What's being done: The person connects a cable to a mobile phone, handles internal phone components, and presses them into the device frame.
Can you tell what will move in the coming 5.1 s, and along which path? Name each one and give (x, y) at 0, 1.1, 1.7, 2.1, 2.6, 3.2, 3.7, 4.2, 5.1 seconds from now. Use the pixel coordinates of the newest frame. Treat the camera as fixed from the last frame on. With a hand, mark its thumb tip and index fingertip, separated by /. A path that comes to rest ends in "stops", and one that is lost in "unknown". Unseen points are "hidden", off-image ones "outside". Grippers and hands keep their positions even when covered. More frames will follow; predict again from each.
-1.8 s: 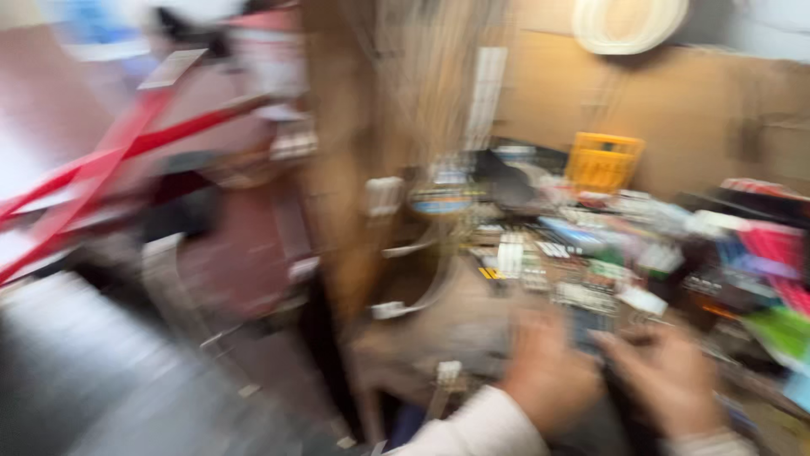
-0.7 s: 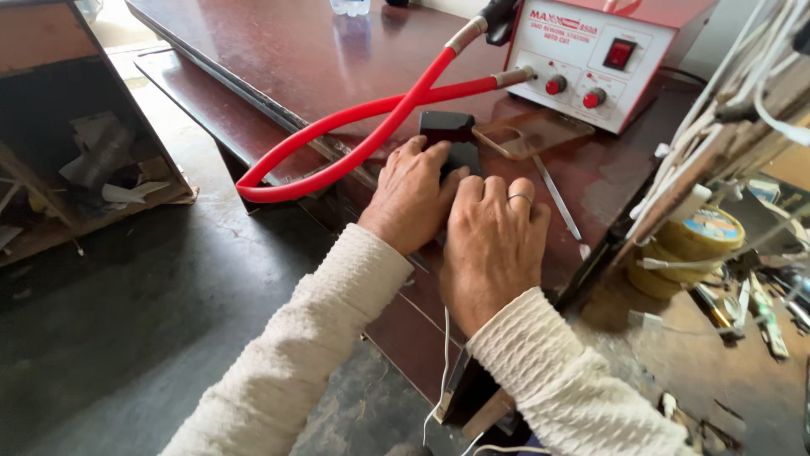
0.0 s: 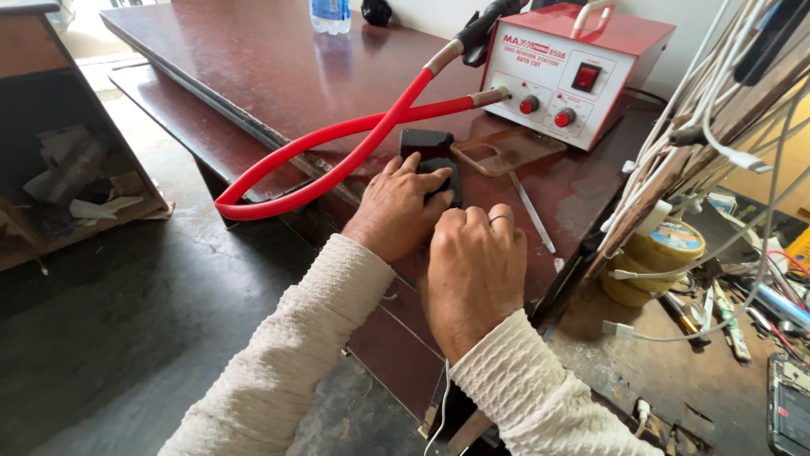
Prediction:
opened smartphone with exposed battery and circuit board: (791, 405) (791, 405) (791, 405) outside outside outside outside outside outside
white charging cable: (445, 395) outside outside outside outside outside outside outside outside
left hand: (450, 199)/(448, 171) (504, 212)/(466, 171) outside/(788, 383) outside/(767, 379) outside outside outside outside outside
right hand: (452, 240)/(453, 239) (694, 411)/(693, 389) outside outside outside outside outside outside outside

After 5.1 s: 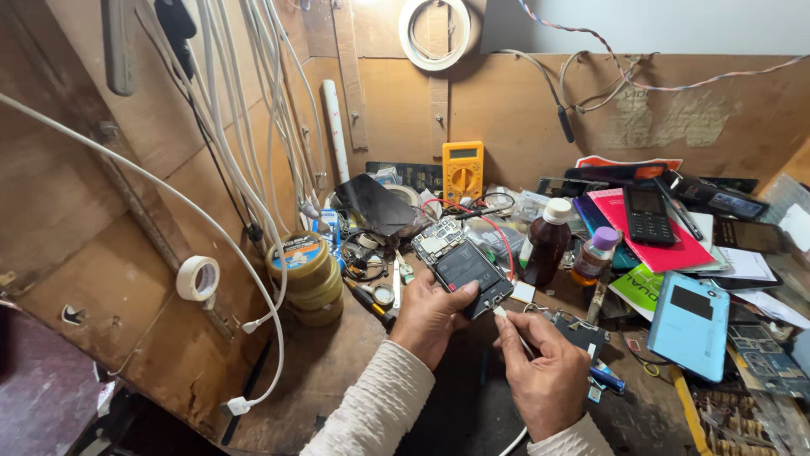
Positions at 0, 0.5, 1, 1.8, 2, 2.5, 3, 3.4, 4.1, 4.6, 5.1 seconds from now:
opened smartphone with exposed battery and circuit board: (463, 266) (461, 269) (458, 277) (466, 294) (466, 295) (467, 294) (468, 293) (468, 294) (467, 276) stops
white charging cable: (515, 442) (507, 447) (510, 381) (492, 392) stops
left hand: (475, 286)/(468, 268) (473, 288)/(464, 271) (469, 297)/(463, 276) (468, 311)/(467, 291) (469, 312)/(467, 290) (469, 312)/(468, 293) (468, 311)/(467, 286) (467, 311)/(467, 292) (465, 274)/(481, 277) (440, 262)/(479, 262) (433, 266)/(481, 262)
right hand: (501, 321)/(503, 315) (499, 322)/(501, 321) (514, 308)/(513, 309) (497, 313)/(499, 317) (494, 314)/(498, 318) (492, 316)/(499, 319) (492, 316)/(500, 319) (492, 316)/(500, 319) (483, 329)/(493, 298) (507, 310)/(510, 297) (505, 311)/(507, 306)

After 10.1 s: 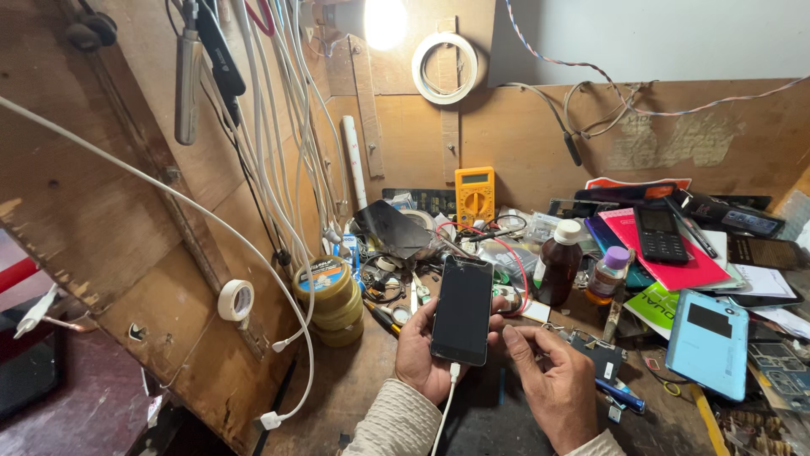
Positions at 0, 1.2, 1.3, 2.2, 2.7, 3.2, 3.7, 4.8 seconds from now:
right hand: (507, 334)/(506, 335) (507, 335)/(507, 333) (508, 335)/(508, 334) (506, 335)/(504, 334) (506, 335)/(506, 335) (505, 335)/(506, 335) (506, 335)/(506, 335) (495, 346)/(496, 329)

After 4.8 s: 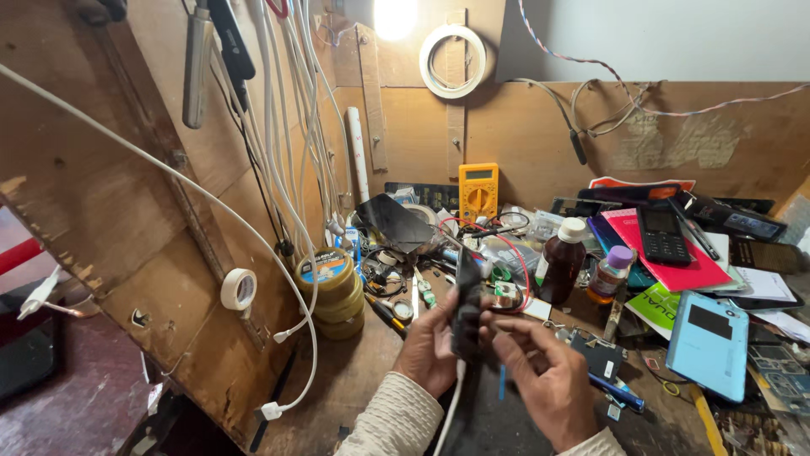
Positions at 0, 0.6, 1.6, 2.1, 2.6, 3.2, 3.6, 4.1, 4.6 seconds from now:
opened smartphone with exposed battery and circuit board: (467, 304) (470, 315) (468, 325) stops
left hand: (450, 289)/(479, 295) (463, 316)/(457, 298) (460, 322)/(460, 294) stops
right hand: (498, 342)/(499, 325) (500, 342)/(497, 331) (500, 300)/(492, 299) (486, 304)/(482, 296) (487, 301)/(486, 296) (489, 295)/(486, 297) (488, 296)/(485, 302) (472, 297)/(473, 291) (470, 301)/(470, 295)

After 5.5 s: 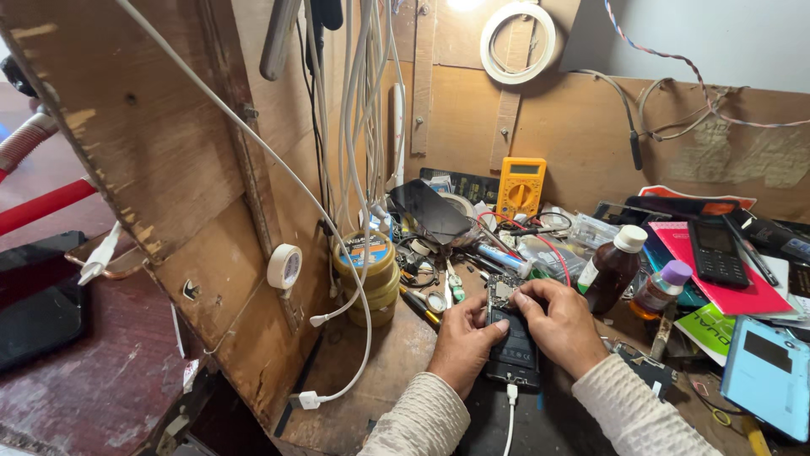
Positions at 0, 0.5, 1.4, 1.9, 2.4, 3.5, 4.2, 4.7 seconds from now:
opened smartphone with exposed battery and circuit board: (511, 334) (513, 332) (512, 337) (511, 338) (511, 336) (520, 313) (530, 307) (537, 306)
left hand: (506, 327)/(510, 297) (508, 326)/(514, 303) (506, 325)/(508, 298) (507, 325)/(511, 300) (505, 326)/(507, 297) (509, 309)/(512, 294) (530, 321)/(541, 308) (534, 318)/(543, 305)
right hand: (521, 297)/(519, 294) (547, 304)/(539, 302) (508, 280)/(508, 278) (505, 275)/(505, 280) (511, 275)/(511, 277) (533, 377)/(533, 404) (529, 357)/(515, 379) (538, 357)/(524, 376)

